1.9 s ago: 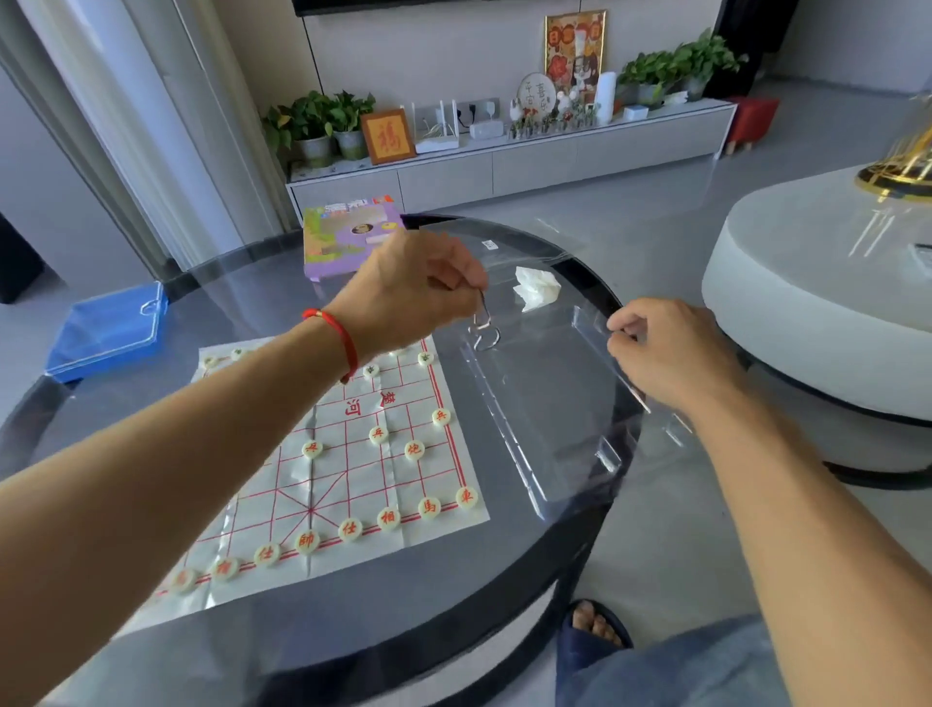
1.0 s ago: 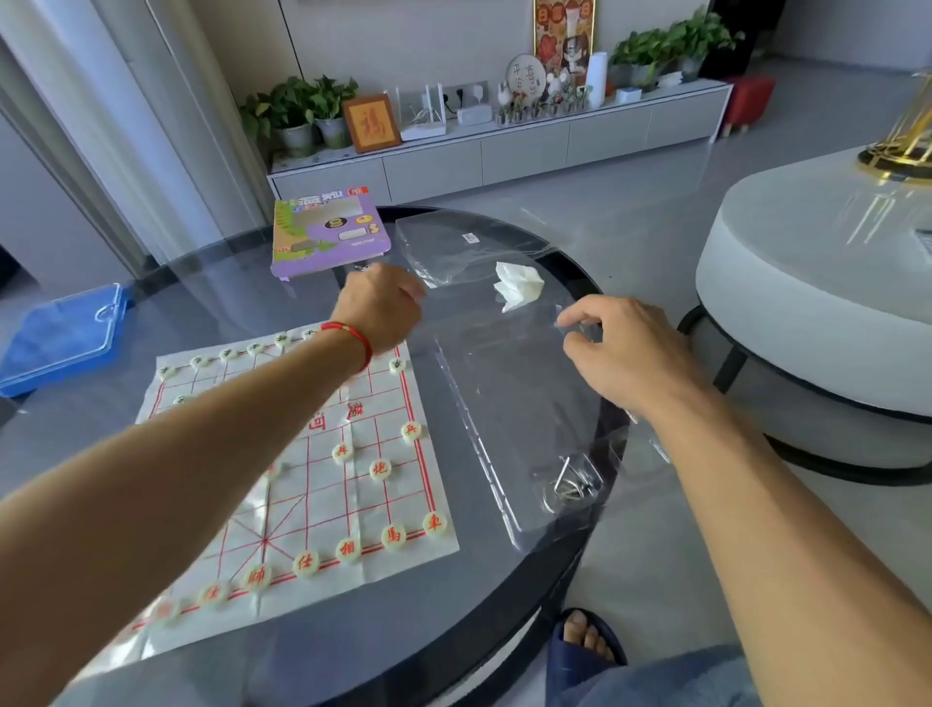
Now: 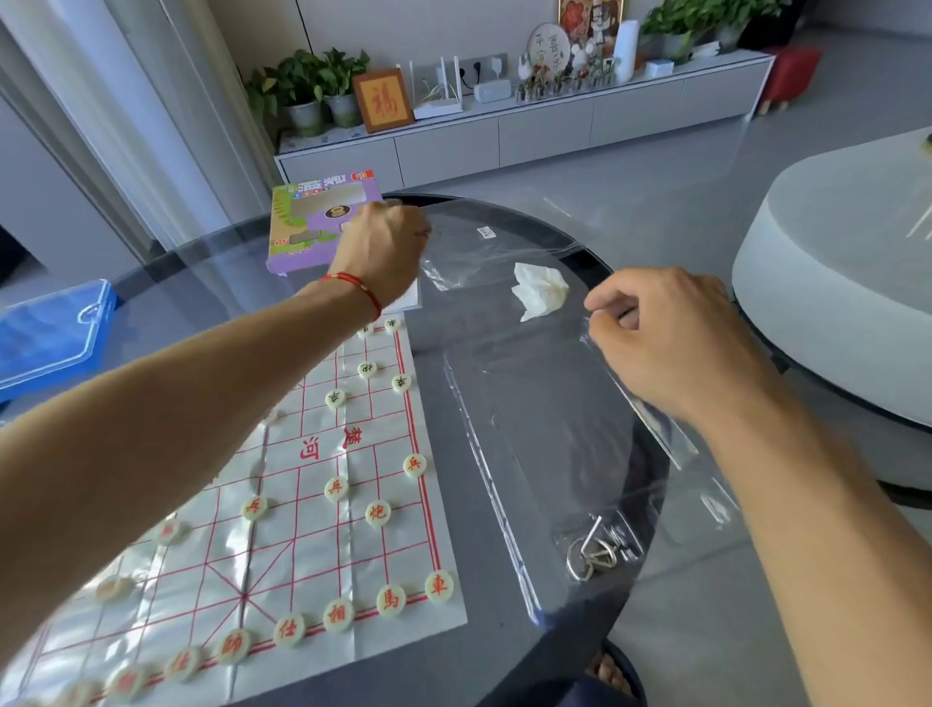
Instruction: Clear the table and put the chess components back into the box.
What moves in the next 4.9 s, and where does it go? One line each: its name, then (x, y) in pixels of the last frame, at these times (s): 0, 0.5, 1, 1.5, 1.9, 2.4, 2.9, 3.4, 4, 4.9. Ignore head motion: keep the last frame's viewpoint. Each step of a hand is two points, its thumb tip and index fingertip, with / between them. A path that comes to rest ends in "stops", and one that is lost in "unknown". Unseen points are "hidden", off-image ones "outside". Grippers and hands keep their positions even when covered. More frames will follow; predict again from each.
small metal ring puzzle: hidden (699, 490) (686, 514) stops
white instruction card: (406, 297) (406, 297) (406, 297) (386, 291) (390, 229) (566, 419) stops
blue plastic case: (51, 338) (51, 338) (51, 338) (51, 338) (51, 338) (51, 338) (51, 338) (48, 327) (105, 271) (591, 306)
left hand: (403, 233)/(409, 249) (665, 484)/(659, 503) (408, 318)/(414, 317) (421, 299)/(392, 259) (374, 187)/(382, 182) (510, 349)/(530, 346) (79, 406)/(74, 373) (110, 346)/(30, 342) (124, 366)/(29, 290) (500, 476)/(451, 379)
right hand: (606, 309)/(588, 307) (749, 414)/(733, 414) (637, 368)/(620, 352) (611, 330)/(601, 311) (612, 332)/(598, 319) (608, 368)/(590, 352) (338, 407)/(308, 380) (247, 435)/(208, 401) (183, 341)/(178, 352) (682, 269)/(695, 319)

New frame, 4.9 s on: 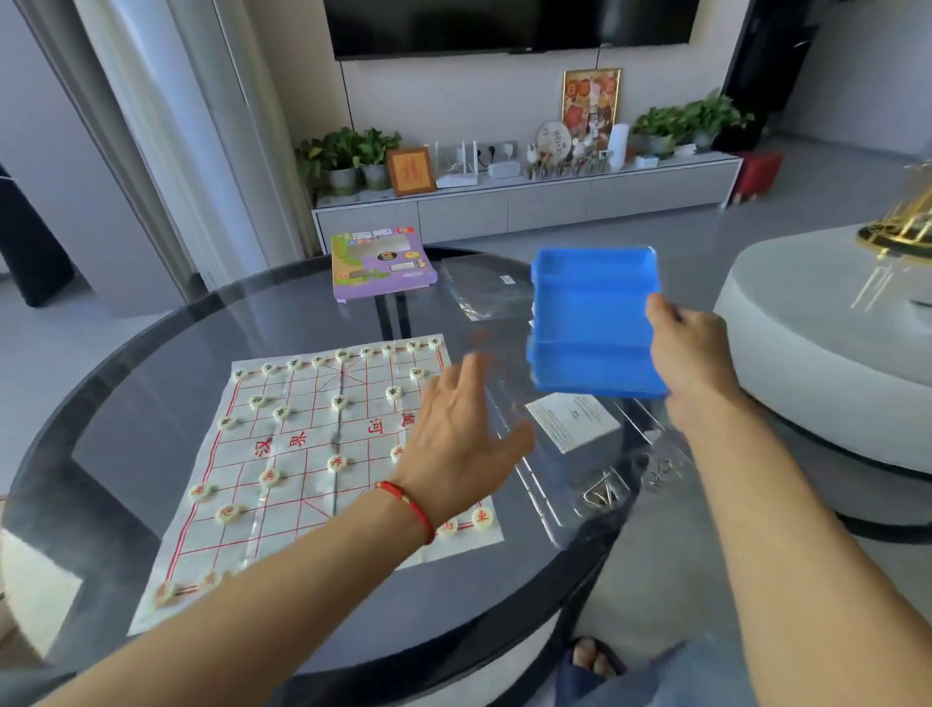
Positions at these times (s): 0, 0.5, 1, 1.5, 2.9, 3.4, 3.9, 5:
large metal wire puzzle: (601, 494) (601, 494) (601, 494) (545, 383) (566, 318) (597, 320) (812, 373) (772, 371)
small metal ring puzzle: (663, 471) (663, 471) (663, 471) (624, 351) hidden hidden hidden hidden
blue plastic case: (597, 321) (586, 399) (592, 406) (538, 313) (524, 264) (530, 263) (728, 289) (669, 314)
clear plastic tray: (582, 445) (582, 445) (607, 454) (546, 352) (545, 312) (547, 313) (732, 337) (665, 350)
purple chess box: (380, 261) (380, 261) (380, 261) (380, 261) (389, 253) (359, 196) (506, 220) (577, 270)
left hand: (538, 421)/(506, 359) (587, 473)/(549, 403) (595, 454)/(568, 415) (503, 338)/(479, 330) (354, 250)/(340, 255) (305, 254)/(295, 221) (427, 243)/(435, 207) (529, 280)/(518, 289)
right hand: (657, 299)/(665, 330) (628, 362)/(650, 378) (661, 410)/(680, 447) (652, 301)/(615, 337) (585, 281)/(579, 270) (612, 277)/(601, 270) (842, 330)/(840, 320) (792, 328)/(774, 325)

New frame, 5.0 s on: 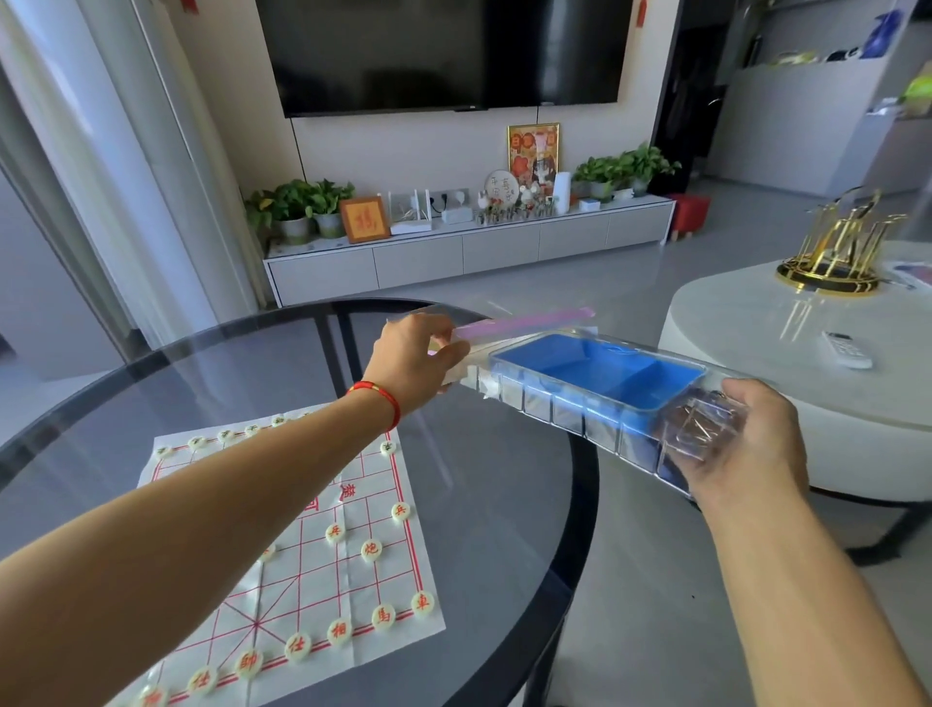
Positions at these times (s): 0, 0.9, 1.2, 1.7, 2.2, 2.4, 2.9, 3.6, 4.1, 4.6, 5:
large metal wire puzzle: (699, 426) (670, 401) (605, 386) hidden hidden hidden hidden hidden hidden hidden hidden
blue plastic case: (597, 373) (590, 340) (578, 326) (513, 276) (522, 307) (503, 309) (517, 308) hidden hidden hidden hidden
clear plastic tray: (604, 401) (616, 376) (603, 361) (548, 331) (532, 308) (517, 311) (528, 311) hidden hidden hidden hidden
purple chess box: (510, 329) (481, 281) (504, 265) (553, 299) (530, 292) (513, 298) (530, 296) (522, 303) (522, 304) (507, 305) (473, 308)
left hand: (464, 340)/(452, 350) (474, 302)/(475, 309) (494, 305)/(498, 307) (460, 310)/(472, 320) (442, 315)/(443, 287) (426, 314)/(426, 297) (427, 312)/(445, 281) (423, 313)/(434, 275) (426, 320)/(436, 281) (421, 330)/(423, 294) (375, 322)/(378, 300)
right hand: (711, 384)/(695, 381) (701, 373)/(711, 381) (667, 340)/(647, 345) (587, 309)/(608, 298) (606, 307)/(586, 311) (631, 308)/(591, 313) (600, 320)/(631, 260) (592, 320)/(634, 258) (589, 327)/(629, 261) (587, 325)/(615, 258) (549, 321)/(562, 269)

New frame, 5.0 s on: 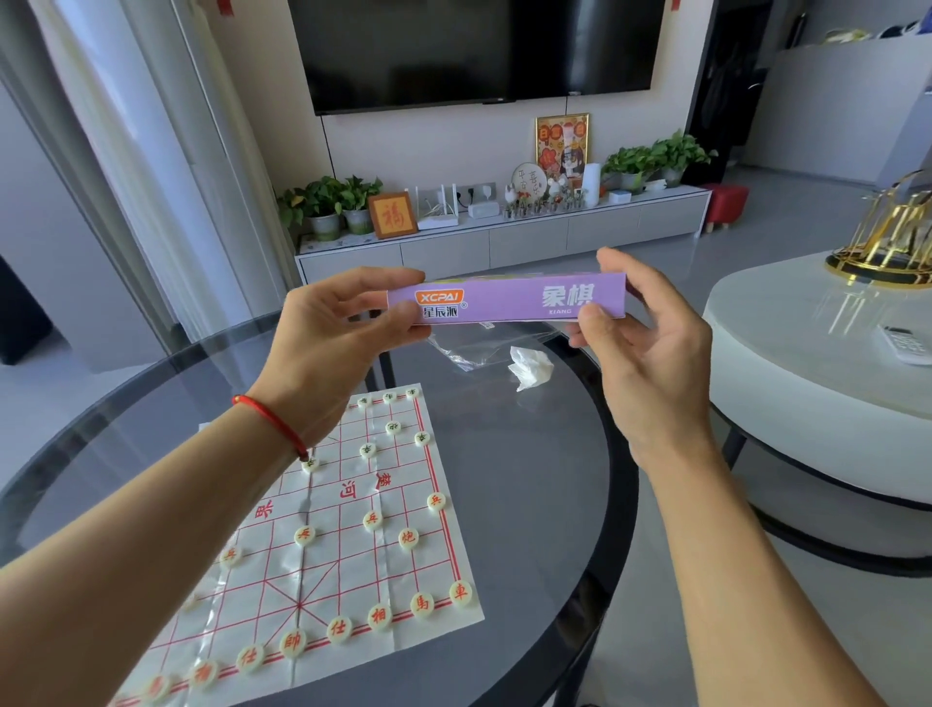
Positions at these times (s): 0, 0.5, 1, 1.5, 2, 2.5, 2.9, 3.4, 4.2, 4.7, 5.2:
blue plastic case: hidden (276, 305) (45, 412) (81, 422) (92, 422) stops
purple chess box: (507, 299) (267, 340) (27, 449) (71, 450) (98, 445) stops
crumpled white tissue: (530, 367) (530, 367) (530, 367) (530, 367) (527, 364) (548, 402) (579, 351) (529, 390) (519, 355) outside outside
clear plastic wrapper: (484, 343) (484, 343) (484, 343) (484, 343) (484, 343) (473, 327) (516, 343) (518, 381) (538, 374) outside outside
left hand: (415, 310)/(417, 288) (114, 365)/(171, 367) outside (36, 510)/(24, 495) (302, 386)/(298, 362) (469, 353)/(475, 352) (461, 346)/(476, 347) (507, 374)/(513, 397) (488, 373)/(521, 339) outside outside
right hand: (592, 308)/(606, 255) (319, 392)/(333, 346) (191, 463)/(151, 446) (428, 383)/(414, 377) (525, 400)/(520, 402) (570, 414)/(552, 411) (582, 361)/(580, 349) (683, 379)/(672, 382) (570, 331)/(592, 298) outside outside

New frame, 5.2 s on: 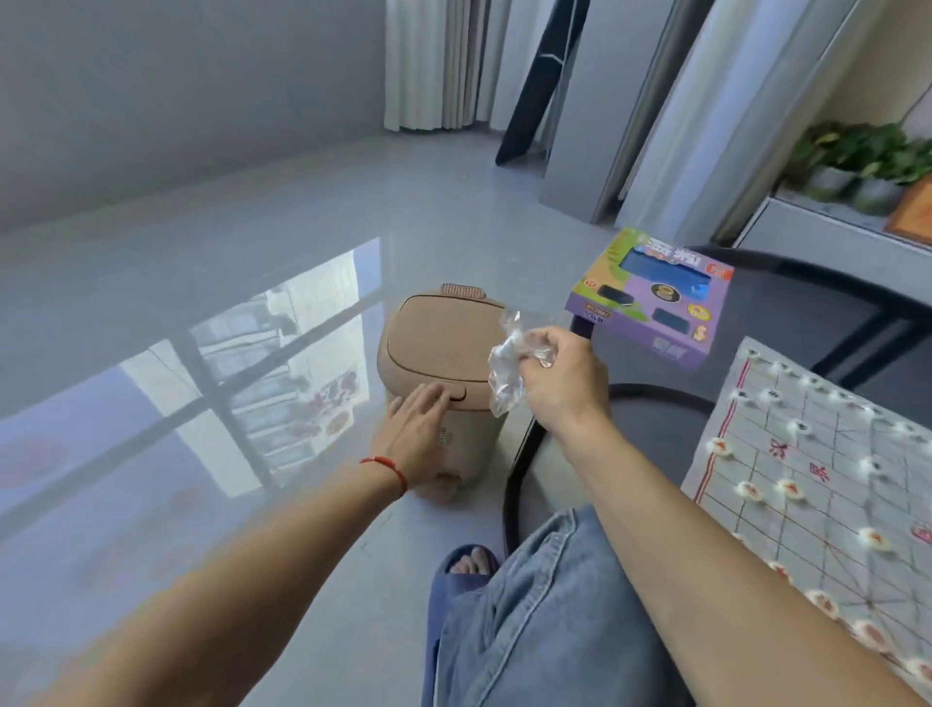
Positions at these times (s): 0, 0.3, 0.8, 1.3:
crumpled white tissue: (513, 357) (496, 361) (446, 342) (430, 349)
clear plastic wrapper: (514, 364) (497, 372) (456, 340) (460, 350)
brown trash bin lid: (444, 335) (461, 279) (461, 279) (448, 281)
left hand: (436, 445)/(446, 388) (432, 460)/(445, 390) (403, 374)/(396, 347) (410, 375)/(399, 350)
right hand: (531, 355)/(524, 339) (506, 359)/(499, 343) (455, 329)/(460, 325) (499, 283)/(491, 242)

